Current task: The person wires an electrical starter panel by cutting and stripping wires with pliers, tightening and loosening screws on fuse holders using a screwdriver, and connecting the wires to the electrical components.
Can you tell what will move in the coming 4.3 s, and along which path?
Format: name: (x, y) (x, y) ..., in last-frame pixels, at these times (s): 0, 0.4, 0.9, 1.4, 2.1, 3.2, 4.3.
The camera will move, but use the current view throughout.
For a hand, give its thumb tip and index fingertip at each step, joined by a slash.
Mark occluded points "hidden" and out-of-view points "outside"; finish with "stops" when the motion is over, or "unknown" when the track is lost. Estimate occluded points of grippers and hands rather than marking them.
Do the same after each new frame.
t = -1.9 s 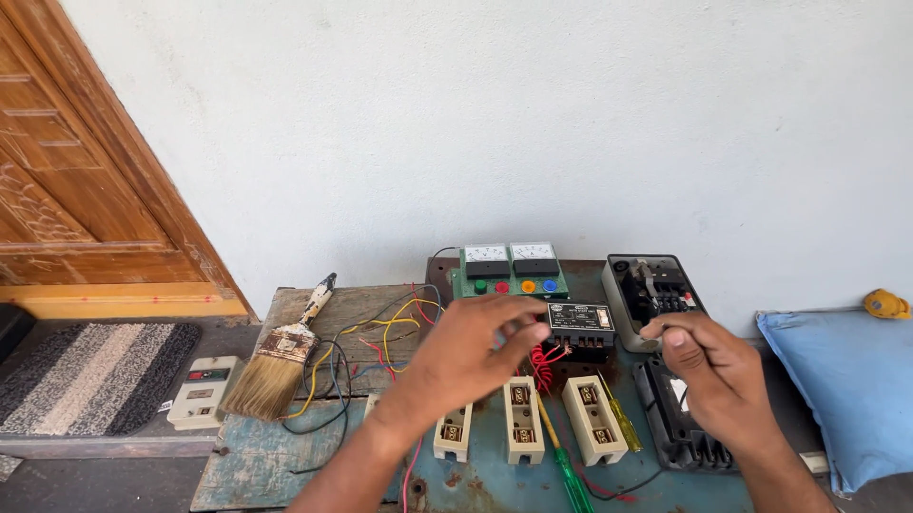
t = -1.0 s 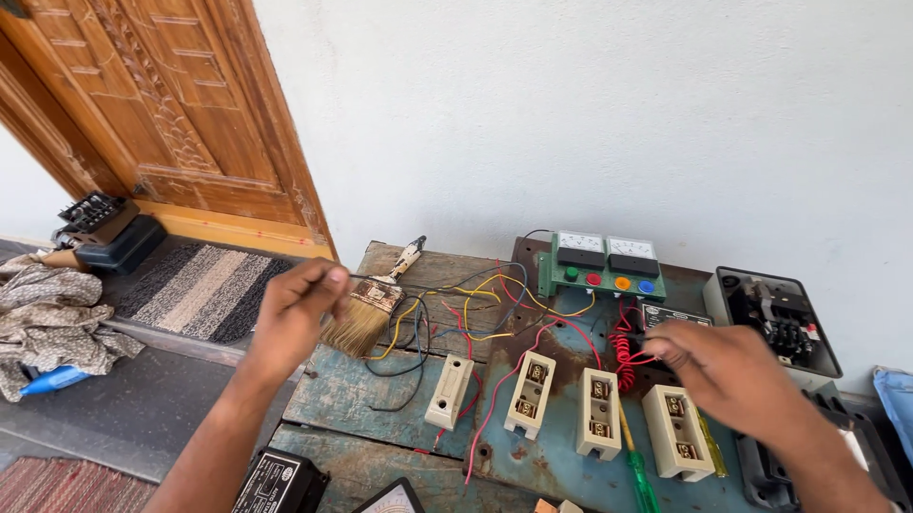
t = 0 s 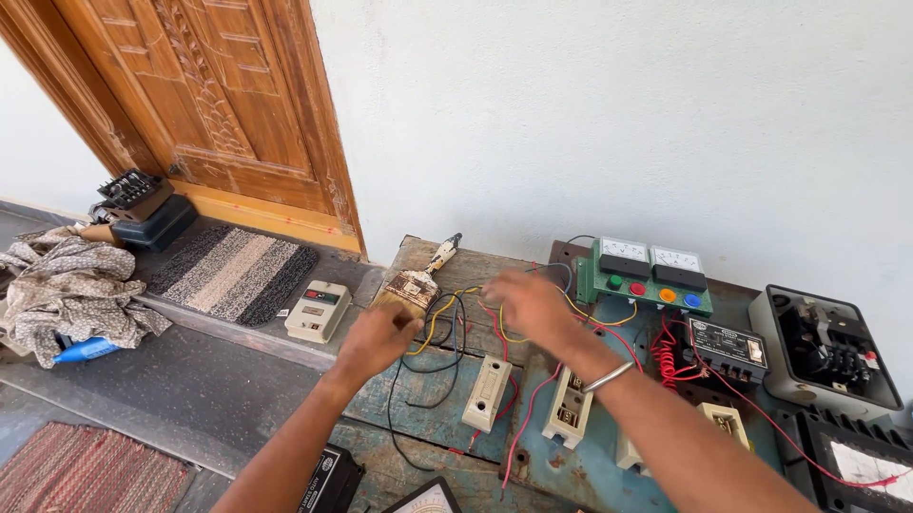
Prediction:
black wire: (391, 399) (389, 370) stops
blue wire: (559, 269) (650, 176) (781, 222) (739, 272) (686, 235) (750, 209) (904, 363)
thin red wire: (778, 427) (778, 427) (778, 427) (778, 427) (778, 427) (778, 427) (725, 395)
left hand: (421, 323)/(408, 325) (526, 312)/(505, 243) (527, 266)/(517, 281) (493, 222)/(487, 249) (570, 194)/(609, 201) (632, 197)/(661, 224) (846, 479)/(837, 456)
right hand: (507, 305)/(488, 292) (736, 107)/(725, 103) outside outside (637, 300)/(653, 268) (732, 302)/(752, 289) outside

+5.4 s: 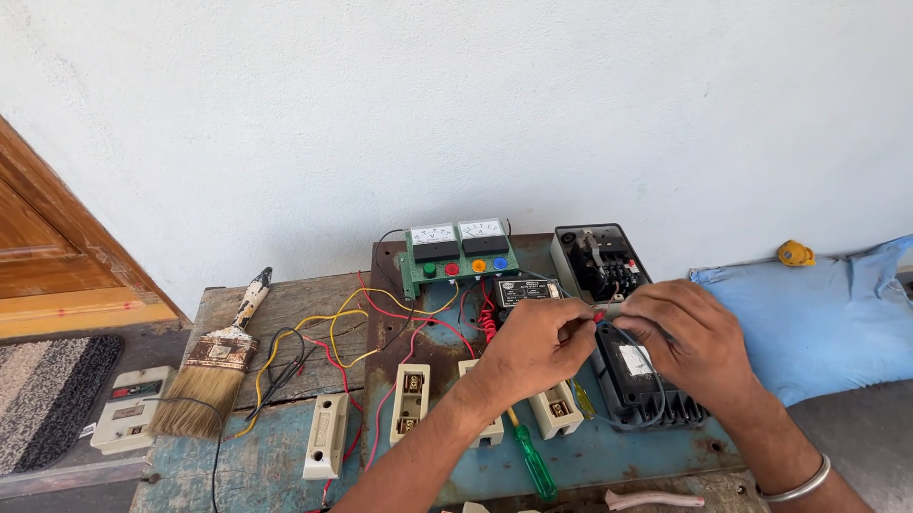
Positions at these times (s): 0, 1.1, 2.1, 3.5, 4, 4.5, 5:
blue wire: (656, 382) (652, 432) (637, 439) (604, 330) (598, 326) (585, 321) (594, 326)
thin red wire: (596, 318) (570, 351) (488, 346) (500, 340) stops
left hand: (590, 331)/(594, 325) (587, 356)/(585, 341) (583, 380)/(583, 372) (561, 389)/(571, 376) (560, 389)/(570, 371) (556, 378)/(566, 362) (559, 381)/(569, 364)
right hand: (619, 323)/(628, 302) (605, 343)/(601, 327) (610, 375)/(594, 354) (592, 386)/(588, 386) (597, 383)/(597, 367) (601, 377)/(604, 357) (593, 375)/(587, 381)

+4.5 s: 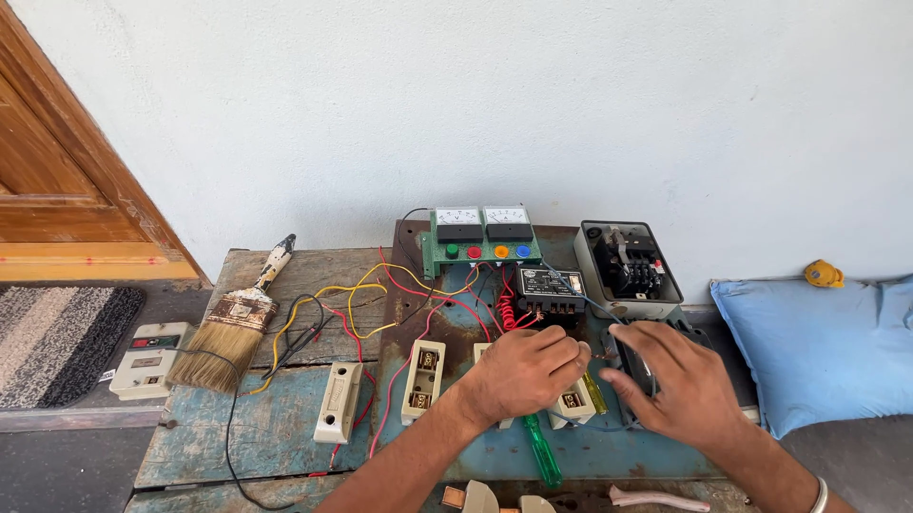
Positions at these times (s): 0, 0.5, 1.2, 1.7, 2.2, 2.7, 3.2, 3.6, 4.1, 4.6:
blue wire: (606, 312) (614, 319) (608, 325) (639, 451) (628, 451) (668, 361) (670, 347) (675, 354) (685, 347) (659, 378)
thin red wire: (525, 321) (524, 320) (525, 321) (524, 322) (523, 328) (521, 333) (514, 333) stops
left hand: (571, 366)/(583, 351) (574, 369)/(586, 353) (565, 363)/(581, 347) (584, 364)/(581, 354) (582, 356)/(583, 341) (580, 368)/(576, 350) (595, 376)/(590, 358) (595, 371)/(588, 357) (583, 387)/(576, 368) (574, 375)/(587, 368)
right hand: (616, 369)/(621, 351) (607, 368)/(599, 374) (607, 354)/(596, 364) (609, 353)/(614, 340) (595, 330)/(605, 332) (590, 355)/(585, 335) (595, 348)/(590, 342) (593, 345)/(589, 343) (582, 361)/(581, 358) (562, 390)/(566, 324)

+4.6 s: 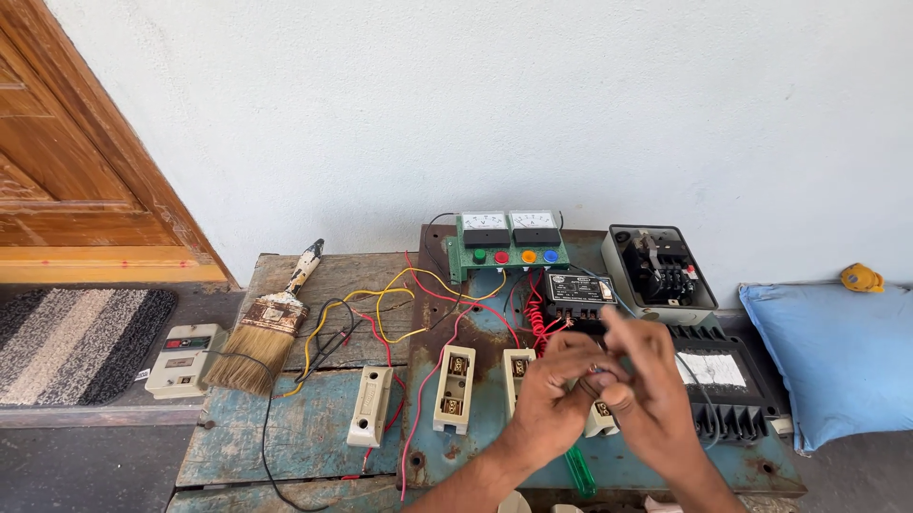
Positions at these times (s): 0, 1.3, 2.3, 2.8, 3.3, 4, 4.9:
blue wire: (699, 385) (651, 290) (658, 286) (646, 267) (632, 259) stops
thin red wire: (545, 336) (461, 313) (462, 318) (461, 317) (460, 319) stops
left hand: (609, 379)/(623, 373) (449, 340)/(453, 329) (469, 341)/(471, 342) (455, 340)/(457, 338) stops
right hand: (597, 395)/(600, 328) (487, 308)/(482, 307) (483, 317)/(479, 311) (477, 317)/(475, 317) (475, 327)/(468, 327) (473, 329)/(478, 337) (471, 327)/(480, 332)

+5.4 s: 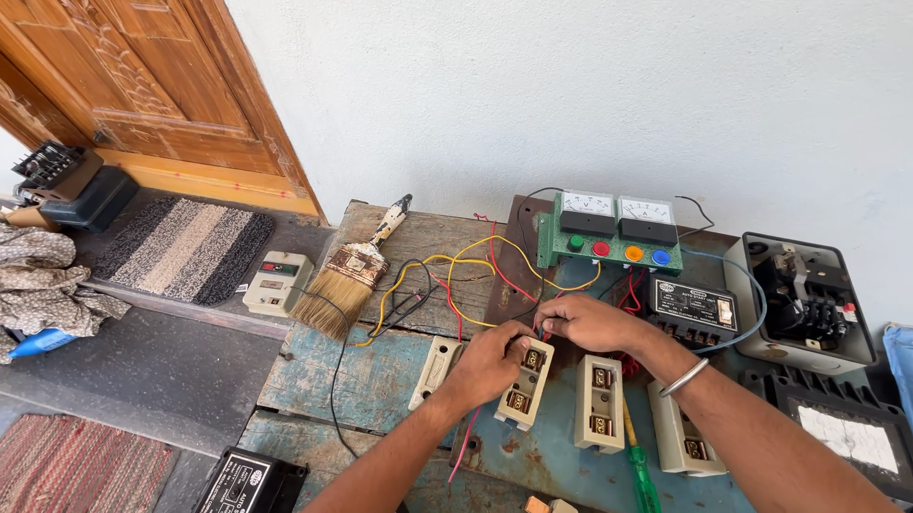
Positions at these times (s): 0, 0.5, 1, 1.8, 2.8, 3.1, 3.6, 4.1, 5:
blue wire: (760, 302) (755, 293) (760, 309) (776, 343) (743, 384) (745, 384) (748, 374) (751, 364) (736, 369)
thin red wire: (544, 331) (547, 330) (557, 307) (590, 345) (670, 357) (675, 351) (693, 363) (692, 363) (688, 354)
left hand: (527, 340)/(531, 339) (530, 339)/(532, 336) (545, 319)/(553, 329) (572, 355)/(578, 350) (670, 381)/(670, 376) (690, 386)/(692, 382) (717, 419)/(722, 404) (714, 430)/(719, 407) (721, 410)/(725, 401)
right hand: (544, 326)/(543, 331) (544, 325)/(548, 328) (574, 299)/(562, 292) (597, 333)/(584, 331) outside outside outside outside outside/(807, 478)

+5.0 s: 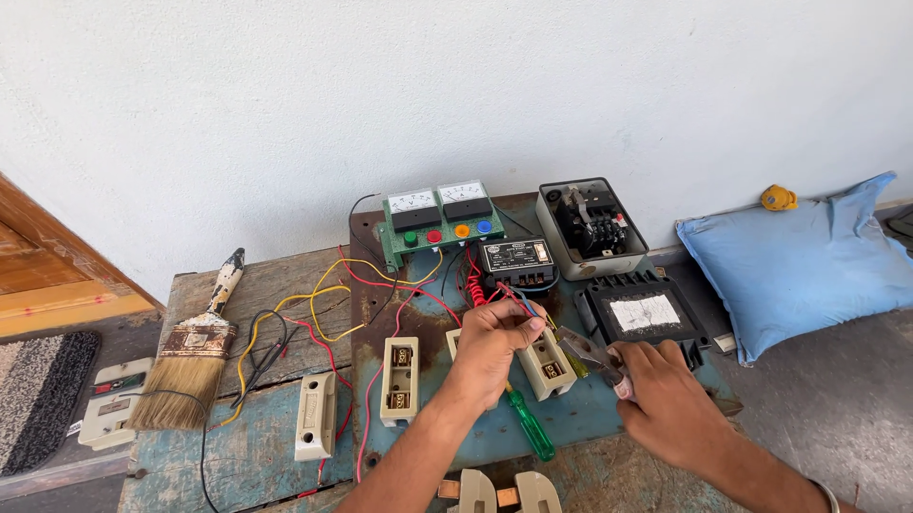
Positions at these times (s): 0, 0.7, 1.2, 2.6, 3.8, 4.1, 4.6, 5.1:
blue wire: (542, 289) (540, 296) (534, 296) (549, 283) (549, 228) (550, 228) (547, 226) (545, 235)
thin red wire: (509, 292) (511, 306) (484, 289) (457, 291) (431, 294) (432, 295) (427, 297) (494, 309)
pliers with pink handles: (613, 370) (606, 365) (617, 418) (660, 463) hidden hidden hidden hidden
green-handled screwdriver: (519, 406) (519, 406) (519, 406) (525, 404) (457, 300) (454, 302) (432, 303) (385, 292)
left hand: (543, 324)/(544, 316) (545, 332)/(549, 325) (467, 306)/(467, 312) (415, 326)/(405, 339) (422, 329)/(398, 340) (422, 331)/(404, 340) (423, 332)/(404, 343) (411, 334)/(406, 339)
right hand: (629, 402)/(613, 348) (620, 386)/(628, 368) (632, 439)/(627, 403) (531, 440)/(545, 404) (477, 281)/(472, 266) (470, 285)/(468, 265) (441, 287)/(434, 262) (400, 240)/(399, 246)

